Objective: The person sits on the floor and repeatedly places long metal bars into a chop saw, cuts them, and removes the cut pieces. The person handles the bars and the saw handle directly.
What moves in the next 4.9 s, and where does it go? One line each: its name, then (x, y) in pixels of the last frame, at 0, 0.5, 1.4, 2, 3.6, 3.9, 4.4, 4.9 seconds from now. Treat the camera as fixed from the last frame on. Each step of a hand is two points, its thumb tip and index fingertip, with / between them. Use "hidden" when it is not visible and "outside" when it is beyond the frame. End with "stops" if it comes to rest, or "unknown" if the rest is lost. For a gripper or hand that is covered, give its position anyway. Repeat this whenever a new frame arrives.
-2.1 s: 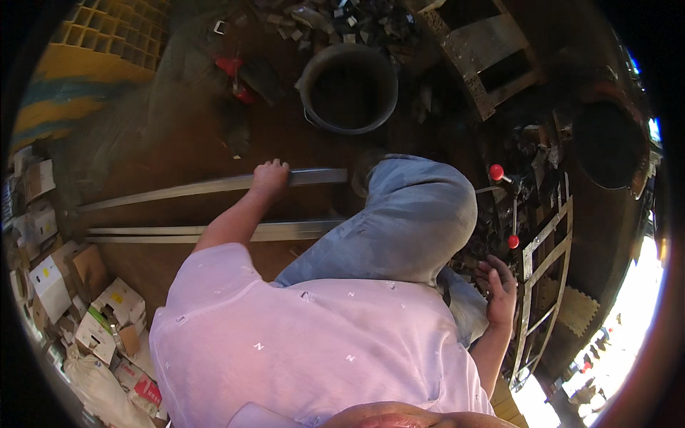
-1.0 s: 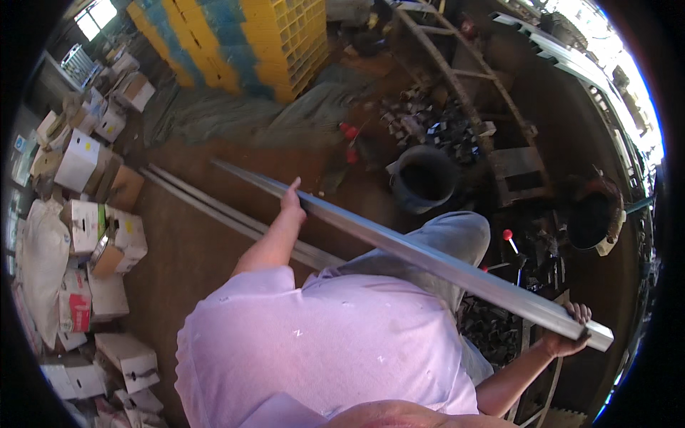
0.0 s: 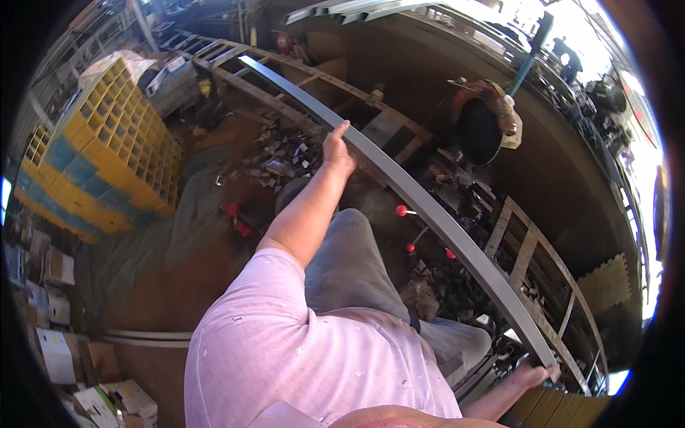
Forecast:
long square metal tube: (385, 166) (424, 154) (426, 142) (417, 142) stops
left hand: (344, 122)/(346, 123) (397, 134)/(379, 131) (402, 141)/(409, 126) (401, 141)/(409, 136) (427, 191)/(425, 183) (408, 242)/(394, 229) (424, 209)/(409, 200) (421, 172)/(419, 151)
right hand: (557, 364)/(556, 350) (549, 276)/(544, 270) (528, 237)/(519, 243) (517, 250)/(522, 236) (435, 248)/(450, 248) (419, 253)/(432, 263) (488, 198)/(495, 204) (558, 28)/(551, 33)

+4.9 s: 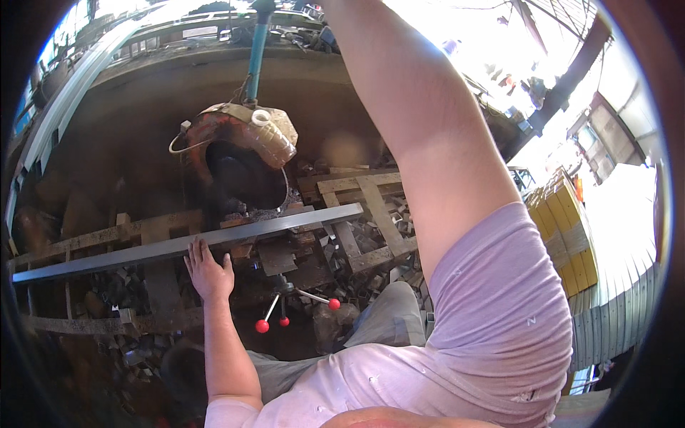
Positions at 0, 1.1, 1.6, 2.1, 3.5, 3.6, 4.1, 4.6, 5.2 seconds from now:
chop saw head with blue lever: (241, 152) hidden hidden (257, 174) (270, 184) (275, 183) (280, 191) stops

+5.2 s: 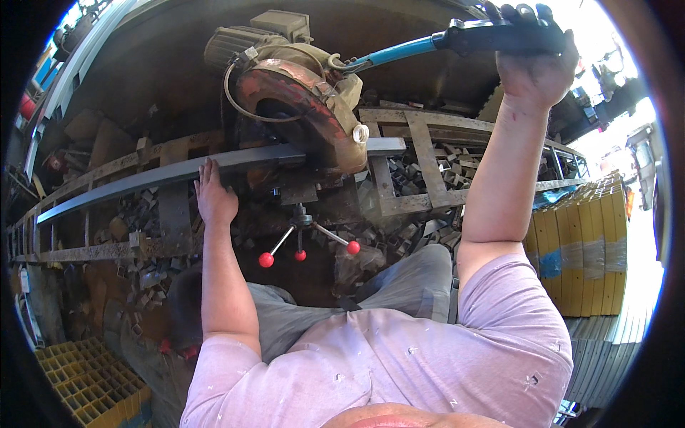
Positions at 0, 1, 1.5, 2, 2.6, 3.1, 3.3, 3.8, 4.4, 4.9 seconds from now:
short square metal tube piece: hidden hidden (345, 145) (345, 145) (345, 145) (345, 145) (342, 145) (481, 164) (447, 308) (447, 280)
three-spoke vise handle with red knobs: (302, 228) (302, 228) (302, 228) (302, 230) (301, 223) (283, 227) (286, 229) (275, 221) (302, 233) (279, 217)
chop saw head with blue lever: (300, 107) (297, 108) (281, 74) (262, 67) stops
left hand: (224, 187)/(212, 160) (225, 184)/(210, 163) (270, 190)/(262, 197) (300, 252)/(277, 248) (280, 243)/(267, 242) (303, 235)/(301, 241) (309, 235)/(308, 240) (310, 244)/(300, 244) (312, 286)/(300, 271) (252, 239)/(237, 234)
right hand: (574, 36)/(549, 9) (554, 20)/outside unknown

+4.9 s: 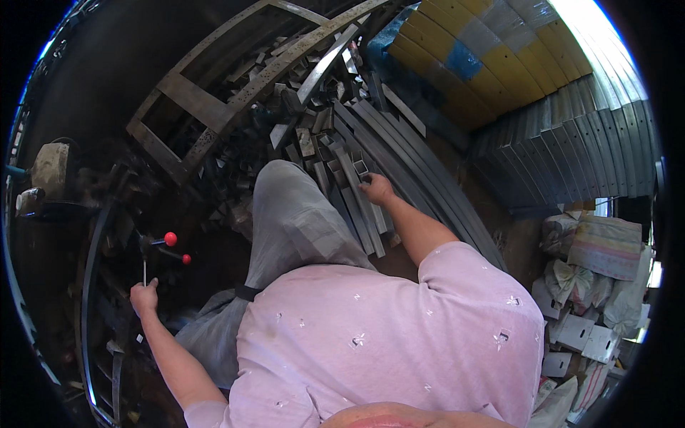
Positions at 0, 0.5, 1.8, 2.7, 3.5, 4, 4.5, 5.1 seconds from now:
long square metal tube: (87, 294) (87, 294) (92, 340) (132, 367) (55, 311) (44, 347) hidden hidden
left hand: (155, 283)/(147, 288) (174, 285)/(163, 289) (86, 322)/(88, 316) (123, 361)/(124, 344) (54, 262)/(52, 254) (68, 301)/(49, 305) (129, 415)/(125, 424) (50, 345)/(56, 342)
right hand: (360, 186)/(366, 178) (342, 169)/(344, 163) (135, 254)/(113, 201) (327, 177)/(305, 152) (396, 215)/(394, 197) (197, 332)/(180, 279) (187, 424)/(148, 400) (236, 248)/(241, 234)

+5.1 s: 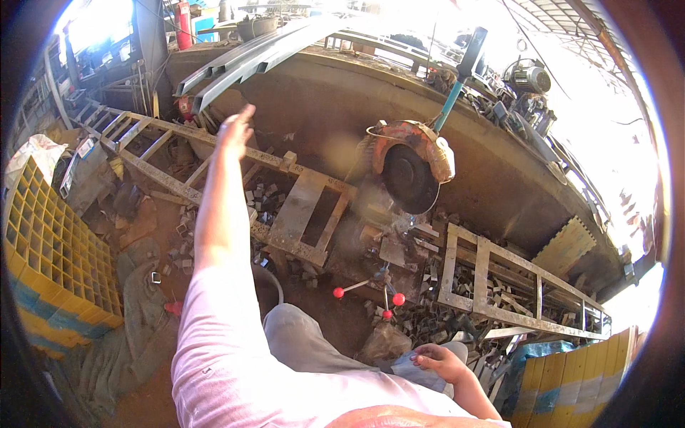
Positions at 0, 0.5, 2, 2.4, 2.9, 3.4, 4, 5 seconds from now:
long square metal tube: outside outside (198, 391) (148, 425) outside hidden outside (423, 240)
left hand: (253, 110)/(246, 116) (233, 346)/(227, 348) (263, 366)/(258, 356) (247, 322)/(237, 312) (174, 403)/(160, 412) (196, 384)/(202, 381) (271, 352)/(272, 338) (336, 207)/(299, 195)
right hand: (419, 359)/(418, 355) (417, 358)/(415, 350) (417, 340)/(417, 331) (360, 329)/(347, 311) (392, 250)/(377, 255) (511, 226)/(495, 222) (579, 312)/(571, 306) (511, 269)/(505, 268)

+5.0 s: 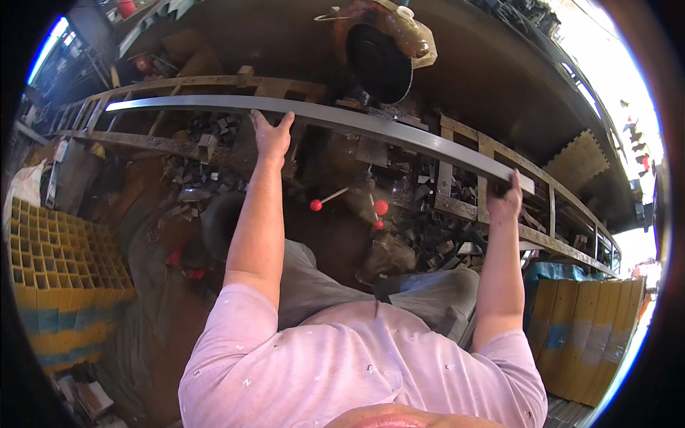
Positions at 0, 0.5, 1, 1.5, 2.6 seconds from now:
long square metal tube: (316, 114) (315, 107) (318, 106) (304, 110) (273, 107)
left hand: (293, 112)/(253, 111) (285, 111)/(255, 100) (284, 106)/(290, 91) (283, 111)/(291, 99) (288, 116)/(299, 103)
right hand: (515, 170)/(508, 168) (486, 153)/(478, 152) (476, 160)/(489, 167) (467, 169)/(470, 156) (396, 230)/(400, 211)

